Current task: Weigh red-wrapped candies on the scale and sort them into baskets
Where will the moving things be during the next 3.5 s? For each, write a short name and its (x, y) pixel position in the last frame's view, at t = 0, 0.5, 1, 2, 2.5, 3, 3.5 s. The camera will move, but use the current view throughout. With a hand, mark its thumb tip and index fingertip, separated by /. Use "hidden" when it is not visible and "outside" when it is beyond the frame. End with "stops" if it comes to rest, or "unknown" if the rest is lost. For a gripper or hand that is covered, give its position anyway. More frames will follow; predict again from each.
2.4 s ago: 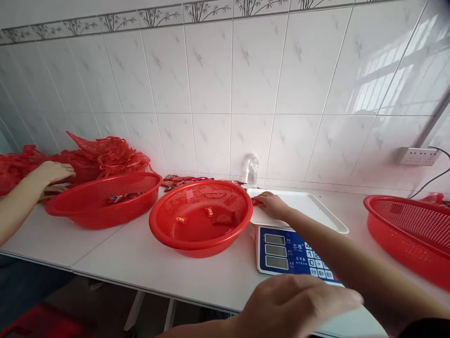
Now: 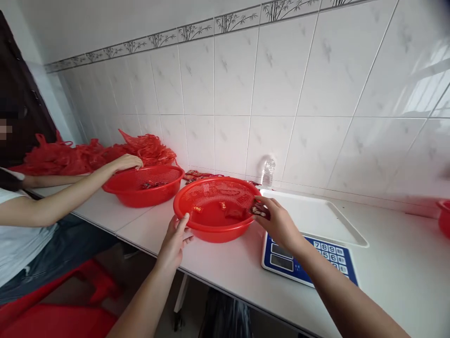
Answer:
round red plastic basket: (217, 207) (216, 206) (265, 158) (240, 151) (221, 194) (228, 193) (228, 193)
dark red wrapped candy: (259, 209) (201, 225) (246, 180) hidden hidden hidden hidden
bunch of red-wrapped candies: (226, 210) (228, 213) (260, 181) (306, 213) stops
left hand: (189, 214)/(188, 213) (193, 233)/(195, 225) (244, 185)/(242, 180) (232, 193)/(228, 186) (215, 215)/(213, 212) (225, 239)/(223, 231) (205, 284)/(199, 273)
right hand: (257, 215)/(254, 197) (296, 219)/(293, 205) (357, 239)/(352, 235) (353, 236)/(347, 232) (347, 239)/(343, 235) (345, 239)/(340, 235) (343, 239)/(338, 235)

